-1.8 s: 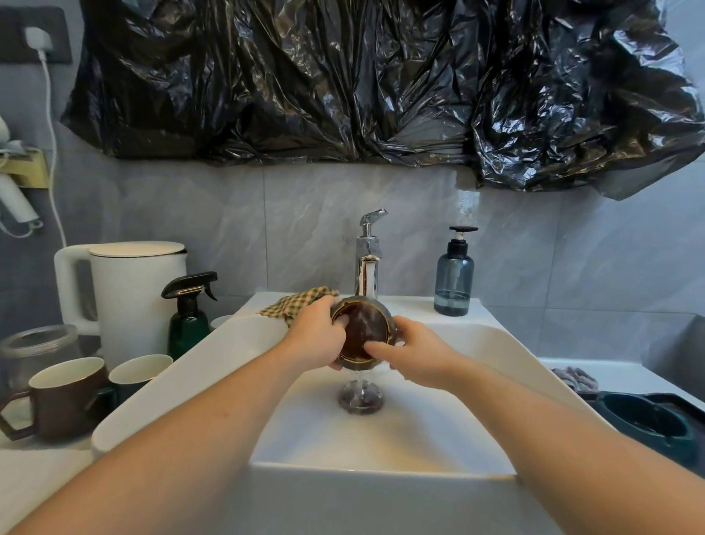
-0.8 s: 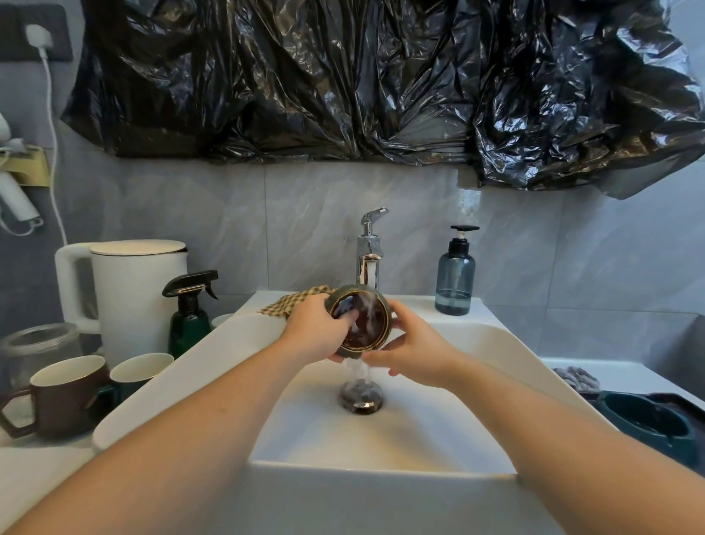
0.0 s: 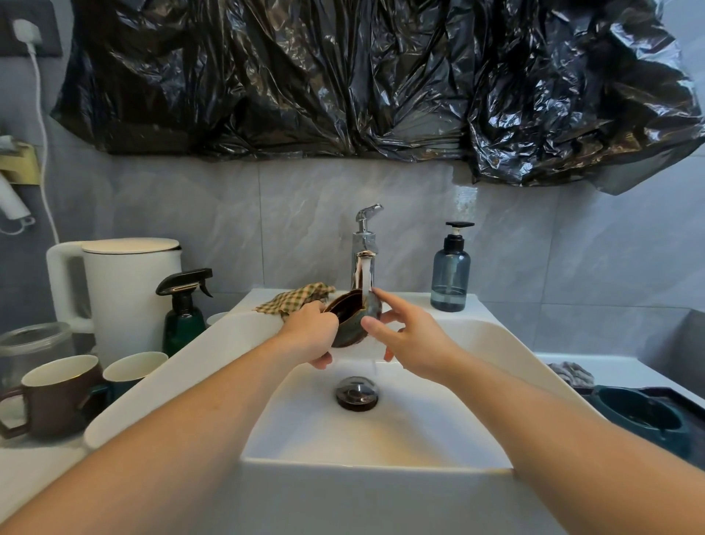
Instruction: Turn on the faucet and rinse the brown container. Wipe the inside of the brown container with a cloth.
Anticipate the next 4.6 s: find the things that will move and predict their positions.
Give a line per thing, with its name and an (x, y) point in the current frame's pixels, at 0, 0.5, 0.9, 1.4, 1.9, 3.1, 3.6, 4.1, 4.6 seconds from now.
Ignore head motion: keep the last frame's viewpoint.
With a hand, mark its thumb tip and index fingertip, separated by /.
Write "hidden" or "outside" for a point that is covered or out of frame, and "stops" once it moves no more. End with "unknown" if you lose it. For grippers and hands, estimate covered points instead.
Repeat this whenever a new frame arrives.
round brown ceramic container: (352, 317) (361, 317) (366, 318) (383, 324) (367, 351) (343, 322) (342, 311) (344, 313) (320, 310)
chrome faucet handle: (368, 212) (368, 212) (368, 212) (368, 212) (374, 231) (370, 222) stops
left hand: (324, 316)/(327, 308) (341, 288)/(340, 319) (356, 299)/(349, 305) (365, 303)/(361, 292) (389, 225)/(387, 198) (319, 307)/(328, 302) (319, 315)/(329, 284) (316, 325)/(333, 280) (292, 320)/(301, 289)
right hand: (364, 316)/(373, 284) (381, 305)/(377, 308) (396, 301)/(379, 331) (400, 317)/(392, 328) (388, 330)/(382, 334) (358, 311)/(353, 304) (361, 311)/(349, 289) (361, 331)/(351, 295) (344, 339)/(326, 295)

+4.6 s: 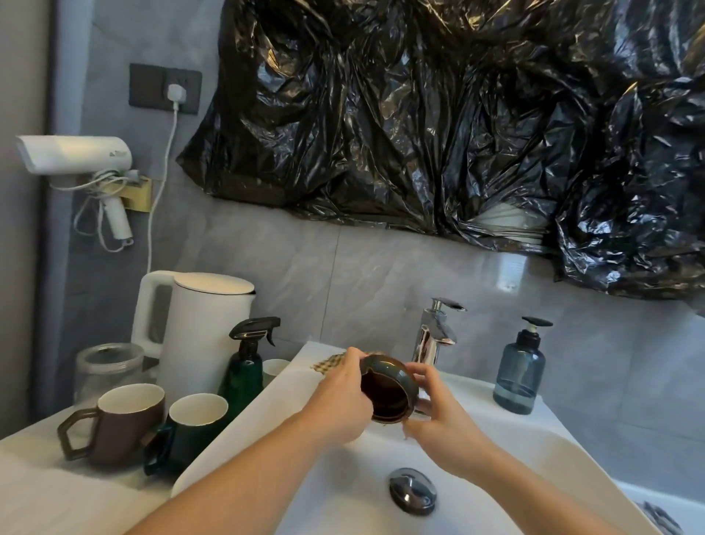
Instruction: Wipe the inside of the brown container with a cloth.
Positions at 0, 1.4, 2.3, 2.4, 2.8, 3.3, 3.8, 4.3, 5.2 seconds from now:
round brown ceramic container: (388, 388) (391, 420) (389, 445) (385, 437) (399, 442) (409, 446) stops
yellow checkered cloth: (328, 364) hidden (477, 489) (452, 468) (418, 428) (404, 434) (401, 427) (400, 435) (397, 431)
left hand: (356, 393)/(370, 361) (379, 389)/(366, 387) (402, 403)/(367, 405) (386, 392)/(359, 399) (385, 402)/(377, 406) (401, 407)/(395, 417) (405, 407)/(399, 416) (401, 402)/(393, 409) (395, 404)/(392, 413)
right hand: (409, 426)/(397, 374) (466, 430)/(484, 481) (468, 424)/(477, 452) (475, 419)/(471, 435) (441, 427)/(447, 414) (409, 463)/(386, 442) (410, 457)/(405, 422) (415, 454)/(409, 446) (414, 460)/(391, 421)

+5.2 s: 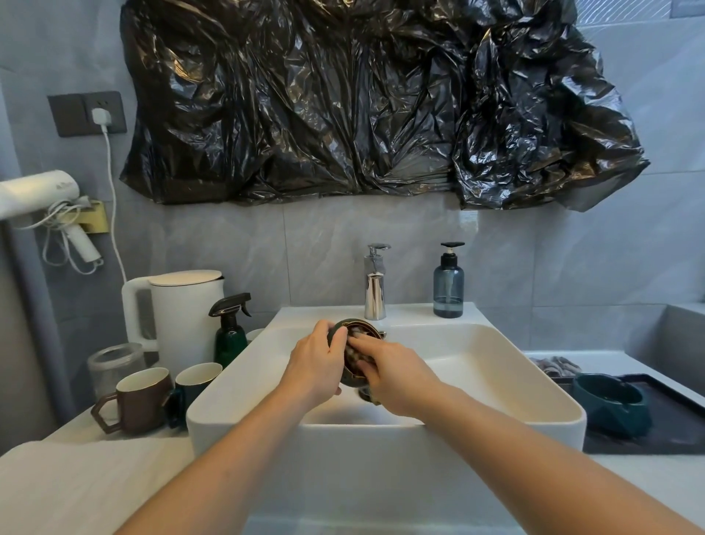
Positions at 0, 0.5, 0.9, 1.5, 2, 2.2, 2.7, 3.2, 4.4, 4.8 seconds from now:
round brown ceramic container: (355, 352) (358, 346) (357, 338) (354, 342) (360, 339) (354, 334) (357, 342) (355, 333) (357, 336) (363, 340)
yellow checkered cloth: (359, 353) (364, 351) (393, 307) (360, 320) (372, 325) (374, 332) (362, 331) (371, 323) stops
left hand: (341, 327)/(343, 335) (343, 316)/(344, 333) (350, 315)/(347, 318) (346, 315)/(348, 316) (349, 312)/(353, 312) (340, 308)/(343, 311) (338, 328)/(340, 321) (337, 318)/(338, 311) (339, 321)/(344, 317) (347, 328)/(354, 321)
right hand: (357, 358)/(339, 338) (374, 336)/(359, 339) (400, 302)/(388, 287) (363, 320)/(349, 296) (373, 323)/(364, 305) (375, 325)/(374, 322) (368, 331)/(355, 310) (374, 328)/(365, 317) (375, 332)/(367, 323) (374, 329)/(366, 315)

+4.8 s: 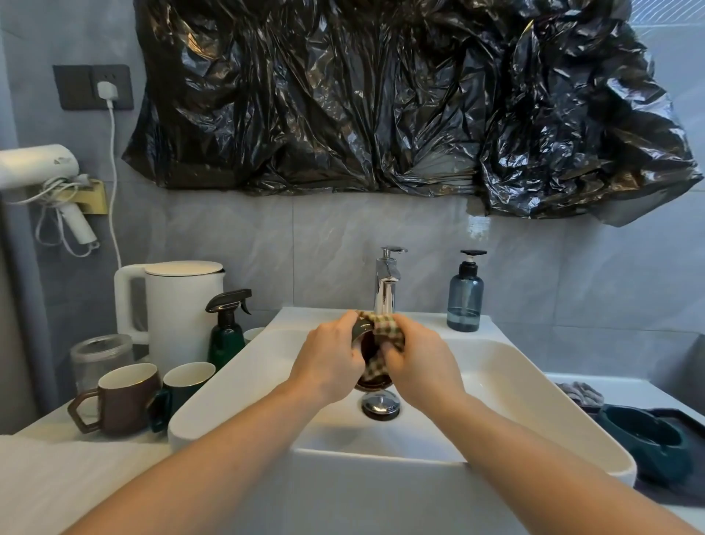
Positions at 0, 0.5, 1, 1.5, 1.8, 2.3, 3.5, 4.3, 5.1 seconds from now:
round brown ceramic container: (372, 352) (366, 349) (360, 344) (374, 352) (377, 361) (378, 353) (369, 355) (370, 346) (379, 363)
yellow checkered cloth: (383, 339) (384, 345) (381, 350) (393, 350) (386, 343) (394, 350) (385, 352) (388, 351) (393, 339)
left hand: (355, 337)/(363, 329) (346, 330)/(354, 327) (339, 324)/(345, 325) (361, 341)/(364, 338) (365, 343)/(366, 347) (360, 335)/(360, 339) (352, 333)/(354, 333) (351, 332)/(353, 330) (366, 350)/(365, 345)
right hand: (386, 341)/(378, 324) (382, 332)/(391, 312) (378, 342)/(383, 349) (397, 344)/(387, 324) (392, 346)/(375, 320) (395, 345)/(387, 332) (388, 351)/(382, 352) (390, 349)/(385, 353) (394, 346)/(388, 332)

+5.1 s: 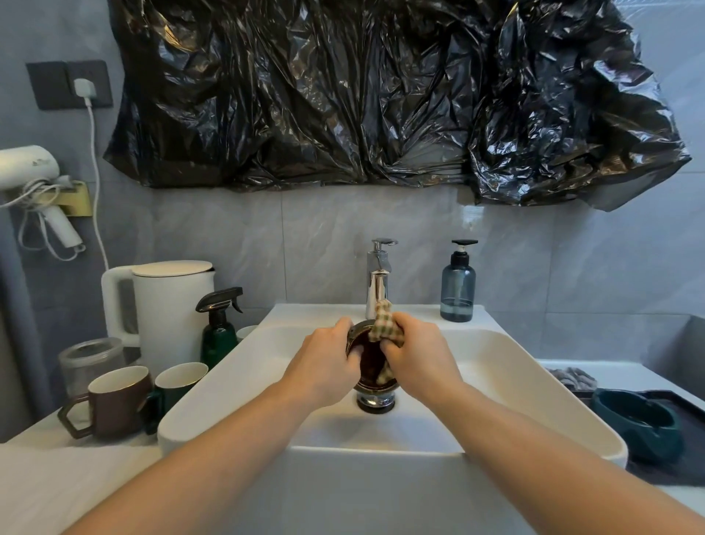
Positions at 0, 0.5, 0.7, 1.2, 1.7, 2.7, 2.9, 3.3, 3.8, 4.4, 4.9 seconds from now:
round brown ceramic container: (371, 356) (363, 336) (368, 347) (370, 351) (357, 331) (361, 338) (361, 367) (358, 368) (358, 370) (355, 338) (370, 385)
yellow checkered cloth: (384, 332) (380, 347) (384, 334) (388, 339) (373, 358) (384, 354) (383, 371) (381, 377) (379, 372) (375, 360) (377, 366)
left hand: (358, 343)/(357, 339) (340, 323)/(342, 320) (349, 329)/(351, 328) (357, 335)/(359, 337) (333, 318)/(337, 317) (343, 326)/(348, 326) (347, 345)/(351, 349) (342, 351)/(344, 353) (342, 351)/(349, 355) (340, 333)/(340, 329) (353, 361)/(361, 359)
right hand: (386, 339)/(379, 325) (381, 345)/(381, 359) (382, 333)/(373, 322) (386, 335)/(380, 330) (368, 349)/(366, 370) (370, 333)/(379, 355) (364, 358)/(379, 365) (380, 352)/(384, 345) (370, 342)/(377, 341) (378, 339)/(376, 354) (372, 354)/(355, 340)

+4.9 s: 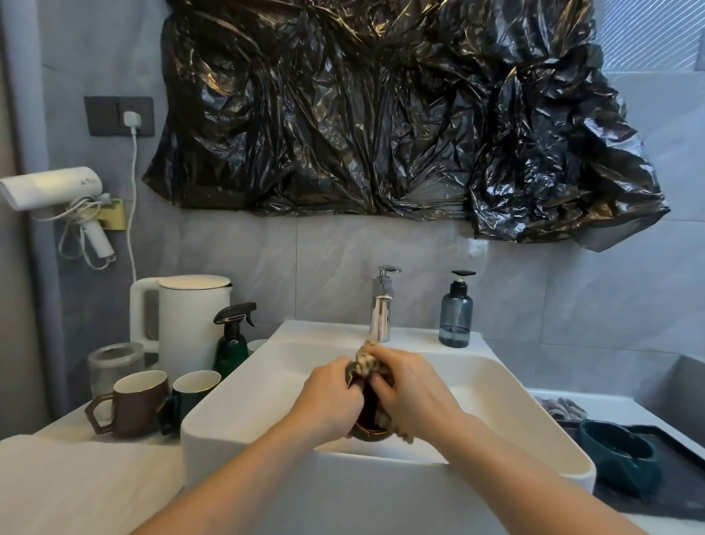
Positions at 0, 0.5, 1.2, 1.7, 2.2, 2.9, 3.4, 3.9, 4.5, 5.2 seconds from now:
round brown ceramic container: (370, 400) (367, 390) (371, 389) (368, 389) (367, 371) (362, 364) (364, 370) (361, 379) (369, 397) (368, 393)
yellow checkered cloth: (377, 383) (384, 394) (386, 376) (387, 392) (391, 394) (379, 400) (379, 407) (380, 402) (385, 401) (391, 398)
left hand: (356, 377)/(363, 376) (353, 364)/(359, 372) (364, 378)/(362, 375) (358, 367)/(357, 376) (364, 379)/(358, 364) (356, 365)/(360, 360) (356, 371)/(357, 361) (348, 365)/(348, 359) (364, 378)/(364, 379) (364, 399)/(362, 379)
right hand: (373, 371)/(358, 358) (383, 368)/(373, 361) (390, 369)/(377, 353) (388, 365)/(378, 362) (392, 370)/(386, 380) (383, 366)/(376, 375) (386, 376)/(384, 397) (375, 370)/(374, 390) (383, 375)/(378, 374) (389, 367)/(388, 368)

